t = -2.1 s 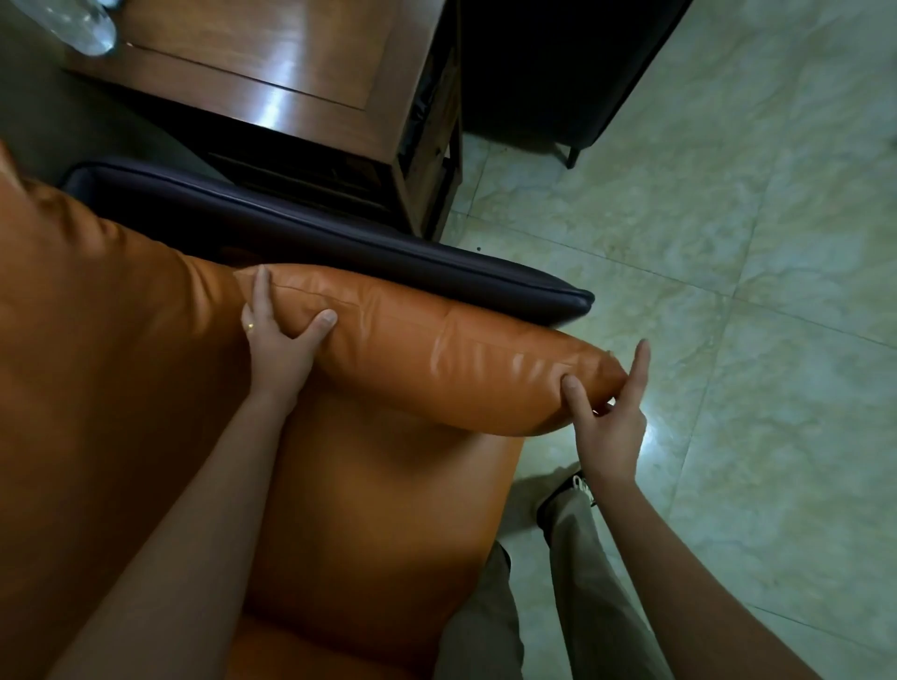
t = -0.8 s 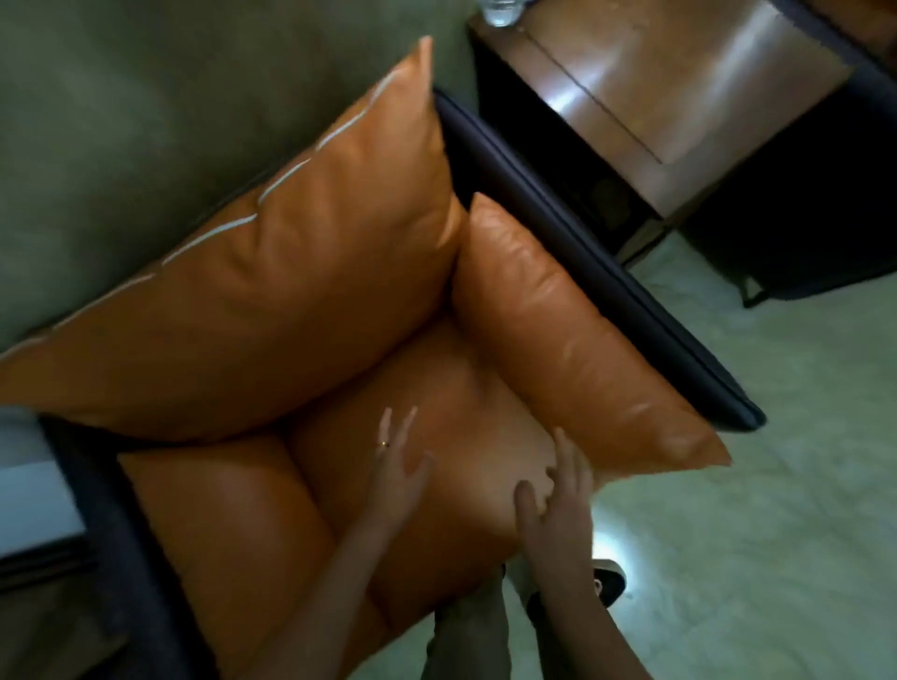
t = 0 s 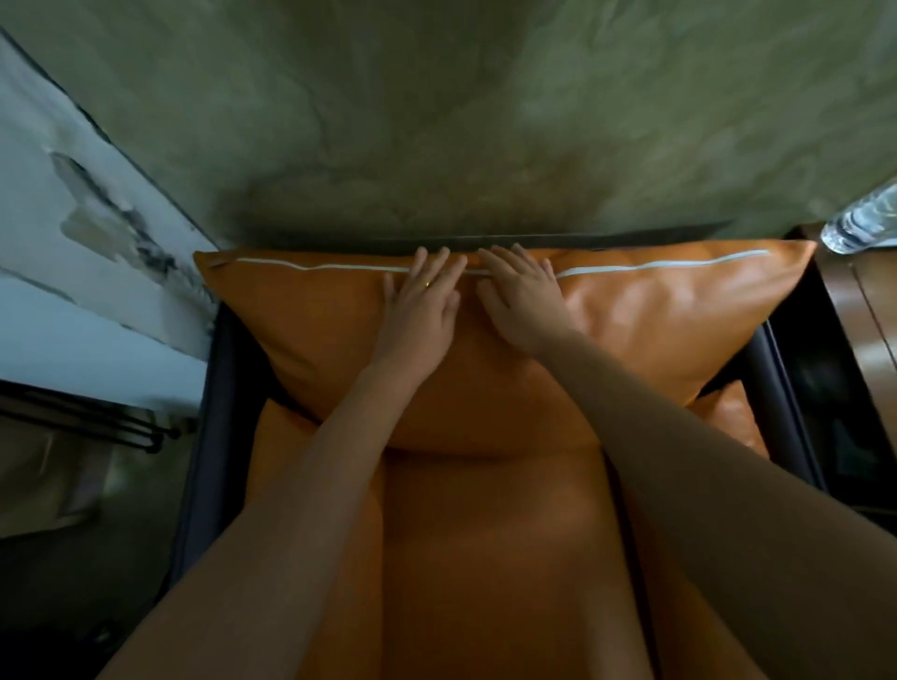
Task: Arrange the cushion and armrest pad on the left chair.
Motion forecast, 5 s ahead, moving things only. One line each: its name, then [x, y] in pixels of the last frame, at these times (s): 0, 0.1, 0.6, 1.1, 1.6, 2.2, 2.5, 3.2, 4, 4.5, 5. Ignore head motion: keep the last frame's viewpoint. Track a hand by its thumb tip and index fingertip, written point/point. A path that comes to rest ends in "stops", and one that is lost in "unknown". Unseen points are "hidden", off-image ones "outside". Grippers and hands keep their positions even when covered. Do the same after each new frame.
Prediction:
large orange cushion with white zipper: [498, 344] [500, 342] [504, 341] [518, 345] [474, 336] [460, 337] [473, 334] [494, 334] [498, 347] [517, 355] [427, 441]
left hand: [455, 292]/[463, 258] [467, 300]/[466, 275] [363, 282]/[337, 266] [496, 299]/[488, 273] [277, 274]/[269, 264] [314, 330]/[300, 285] [460, 409]/[460, 365] [491, 428]/[491, 394] [428, 317]/[401, 283] [343, 383]/[296, 352] [307, 613]/[246, 580]
right hand: [482, 282]/[479, 250] [486, 299]/[478, 273] [704, 281]/[710, 259] [531, 305]/[528, 275] [550, 280]/[562, 268] [597, 342]/[627, 313] [506, 402]/[514, 361] [529, 409]/[550, 373] [602, 291]/[607, 257] [658, 341]/[672, 298] [438, 463]/[431, 409]

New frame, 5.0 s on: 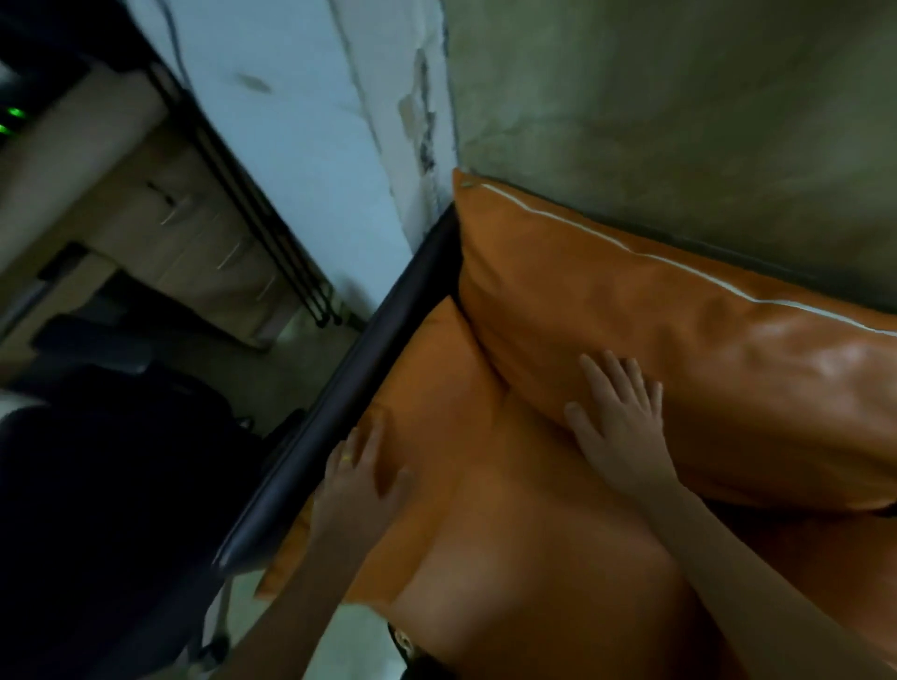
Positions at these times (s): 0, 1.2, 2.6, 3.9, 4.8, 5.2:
small orange leather cushion: [406, 442] [405, 445] [387, 461] [387, 435] [367, 465] [393, 447]
left hand: [402, 467]/[372, 418] [308, 546]/[284, 537] [303, 572]/[231, 582] [356, 541]/[282, 549] [313, 534]/[234, 562] [375, 476]/[352, 445]
right hand: [573, 401]/[587, 355] [440, 356]/[429, 329] [376, 559]/[358, 507] [381, 489]/[384, 428] [382, 489]/[383, 427] [422, 428]/[416, 377]

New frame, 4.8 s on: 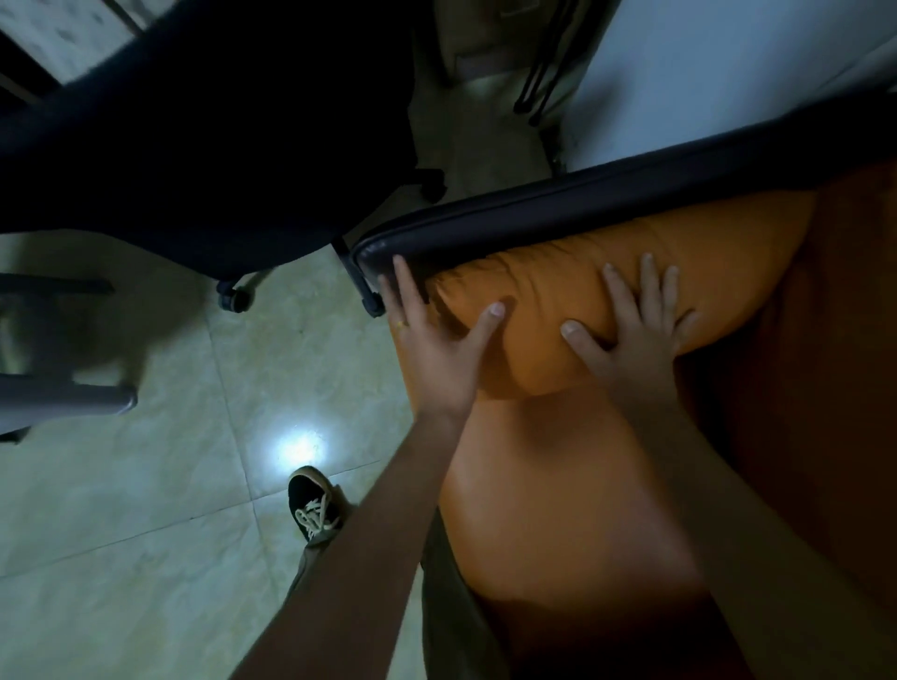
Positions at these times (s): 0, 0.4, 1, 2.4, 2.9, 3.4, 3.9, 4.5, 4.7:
small orange leather cushion: hidden hidden [709, 669] [709, 669] [654, 650] [642, 637] [632, 623] [627, 618] [637, 635]
small orange leather cushion: [610, 292] [546, 307] [573, 161] stops
left hand: [500, 304]/[400, 257] [569, 304]/[568, 254] [660, 331]/[724, 291] outside outside outside outside outside outside
right hand: [568, 322]/[608, 266] [642, 303]/[677, 249] [733, 358]/[750, 311] outside outside outside outside outside outside

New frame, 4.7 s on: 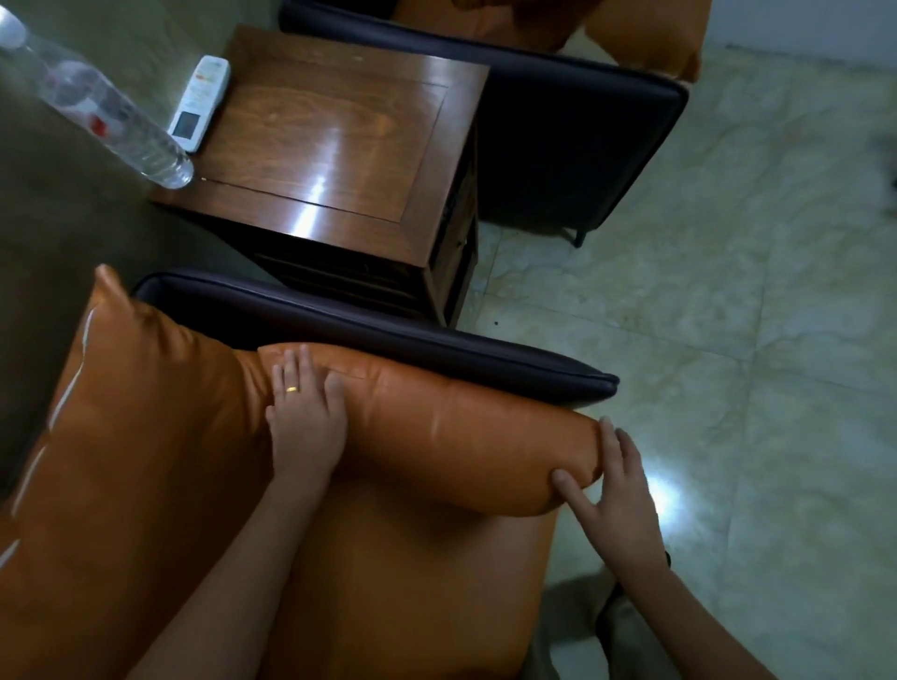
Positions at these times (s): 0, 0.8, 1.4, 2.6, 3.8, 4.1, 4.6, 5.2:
small orange leather cushion: [435, 432] [395, 420] [350, 410] [399, 408] hidden hidden hidden hidden
left hand: [333, 375]/[307, 349] [610, 459]/[606, 427] [514, 439]/[516, 413] [418, 461]/[373, 433] outside outside outside outside
right hand: [557, 469]/[602, 415] [609, 434]/[580, 427] [523, 433]/[521, 407] [527, 452]/[530, 416] outside outside outside outside

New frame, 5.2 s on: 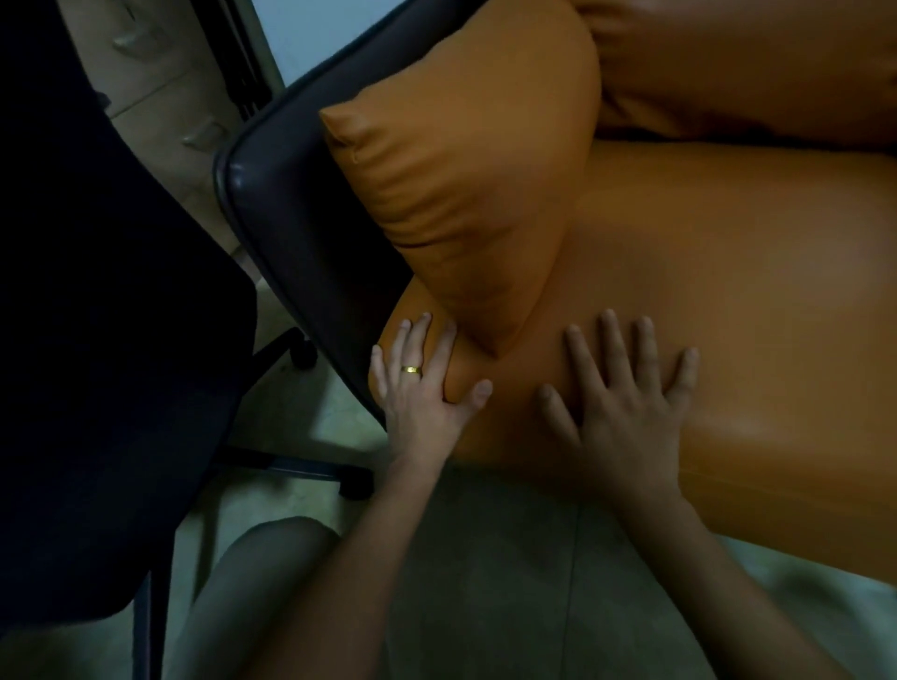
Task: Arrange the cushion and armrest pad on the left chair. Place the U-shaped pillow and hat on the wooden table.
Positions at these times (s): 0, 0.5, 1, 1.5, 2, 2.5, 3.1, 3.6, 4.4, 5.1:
left hand: [489, 373]/[450, 322] [480, 363]/[444, 323] [758, 424]/[734, 358] [774, 406]/[745, 344] outside outside outside outside unknown
right hand: [550, 387]/[583, 329] [537, 375]/[567, 320] [851, 422]/[874, 374] [861, 402]/[880, 353] outside outside outside unknown

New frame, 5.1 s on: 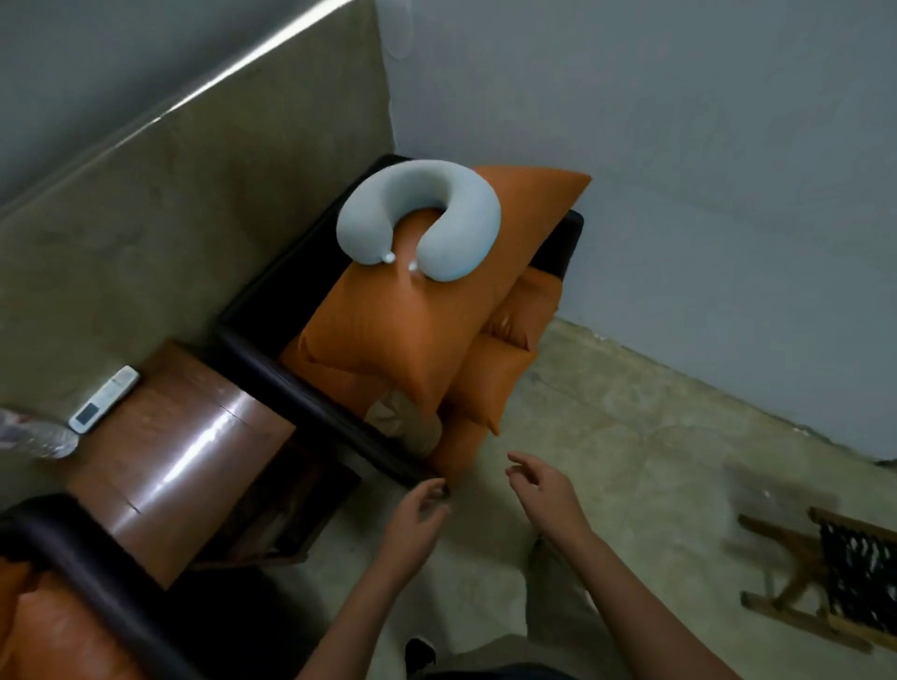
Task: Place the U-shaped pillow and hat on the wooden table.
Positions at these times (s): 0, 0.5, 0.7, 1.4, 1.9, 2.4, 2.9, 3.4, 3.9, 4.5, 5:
gray U-shaped neck pillow: [421, 208] [421, 208] [421, 214] [421, 232] [360, 291] [286, 534] [205, 600] [129, 496] [162, 451] [155, 439] [158, 432]
left hand: [444, 512]/[443, 487] [417, 290]/[409, 280] [393, 230]/[384, 218] [386, 198]/[348, 181] [317, 281]/[254, 282] [221, 596]/[119, 661] outside [16, 542]/outside [86, 480]/[32, 495] [95, 471]/[49, 478] [96, 466]/[56, 473]
right hand: [511, 469]/[505, 454] [480, 231]/[473, 212] [469, 201]/[477, 174] [443, 177]/[450, 154] [373, 230]/[345, 202] [279, 470]/[221, 434] [190, 542]/[131, 504] [105, 452]/[80, 416] [146, 414]/[125, 392] [157, 399]/[150, 375] [173, 387]/[172, 364]

